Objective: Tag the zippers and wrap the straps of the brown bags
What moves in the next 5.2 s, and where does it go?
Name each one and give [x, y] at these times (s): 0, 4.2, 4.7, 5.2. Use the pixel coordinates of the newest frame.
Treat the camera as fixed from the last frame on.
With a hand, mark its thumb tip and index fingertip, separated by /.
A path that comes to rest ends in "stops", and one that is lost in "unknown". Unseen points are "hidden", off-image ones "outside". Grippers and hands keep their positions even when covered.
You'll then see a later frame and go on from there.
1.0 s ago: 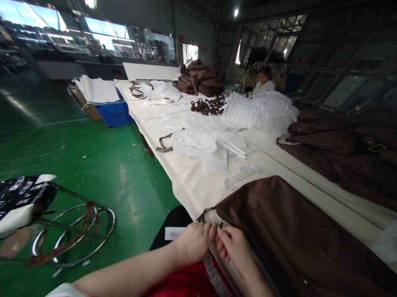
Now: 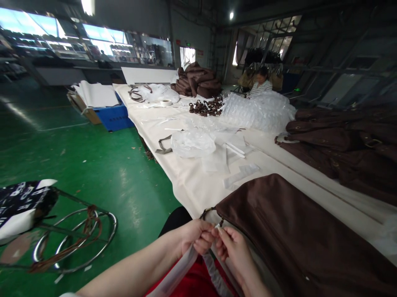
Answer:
brown shoulder bag: [298, 241] [262, 214] stops
white wrapping strip: [180, 271] hidden outside outside

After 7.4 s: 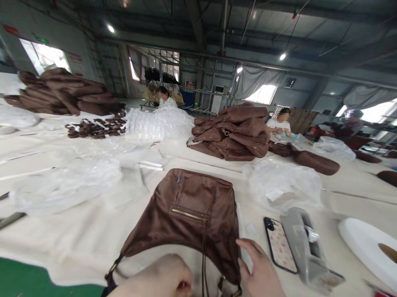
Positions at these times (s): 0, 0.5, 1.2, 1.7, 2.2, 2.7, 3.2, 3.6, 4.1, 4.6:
brown shoulder bag: [192, 214] [192, 213] [191, 214] [183, 215] [186, 214] [191, 212] [193, 211] stops
white wrapping strip: [249, 238] [218, 248] [154, 269] outside outside [153, 276] [170, 265] [170, 277] [180, 268] [182, 266]
left hand: [184, 286]/[184, 295] [201, 254]/[199, 269] [178, 241]/[172, 253] [155, 264]/[141, 279] [159, 270]/[146, 285] [173, 254]/[158, 269] [181, 248]/[167, 260] [185, 254]/[173, 269] [202, 234]/[195, 245] [201, 229]/[197, 239]

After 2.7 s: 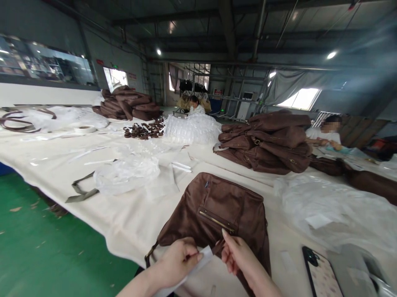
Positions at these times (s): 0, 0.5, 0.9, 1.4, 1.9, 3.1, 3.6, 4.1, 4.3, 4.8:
brown shoulder bag: [220, 219] [222, 218] [226, 222] [228, 222] [228, 219] [224, 219] stops
white wrapping strip: [186, 271] [200, 265] [200, 277] [209, 272] [209, 272] [231, 237] [233, 238] [211, 268] [231, 235] [228, 231]
left hand: [202, 256]/[189, 266] [208, 252]/[196, 260] [214, 259]/[201, 271] [229, 244]/[221, 254] [228, 239]/[223, 249] [227, 240]/[229, 241] [226, 245]/[231, 241] [238, 237]/[233, 248] [229, 236]/[230, 245] [224, 233]/[222, 241]
right hand: [219, 233]/[218, 249] [232, 235]/[228, 232] [233, 243]/[224, 240] [239, 238]/[232, 229] [238, 239]/[231, 239] [232, 237]/[229, 242] [230, 234]/[231, 243] [231, 231]/[229, 238] [231, 232]/[230, 239] outside

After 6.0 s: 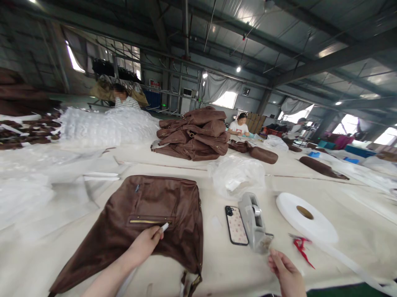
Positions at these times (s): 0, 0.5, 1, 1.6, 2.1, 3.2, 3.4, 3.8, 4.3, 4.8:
white wrapping strip: [163, 229] [131, 277] [129, 280] [125, 287] outside [160, 240] outside outside [159, 275] [162, 274]
piece of clear tape: [269, 250] [240, 240] [165, 230] [166, 230] hidden hidden hidden hidden hidden hidden
left hand: [161, 230]/[161, 239] [161, 232]/[163, 242] [160, 236]/[164, 241] [165, 229]/[163, 240] [166, 240]/[158, 255] [154, 245]/[157, 247] [159, 242]/[156, 252] [160, 250]/[144, 265] [158, 253]/[165, 291] [68, 262]/[77, 270]
right hand: [271, 252]/[270, 253] [243, 240]/[245, 243] [163, 230]/[167, 238] [164, 233]/[168, 240] [164, 246]/[161, 250] [161, 245]/[163, 252] [160, 247]/[163, 253] [158, 244]/[163, 255] [166, 238]/[163, 247] [175, 241]/[176, 241]

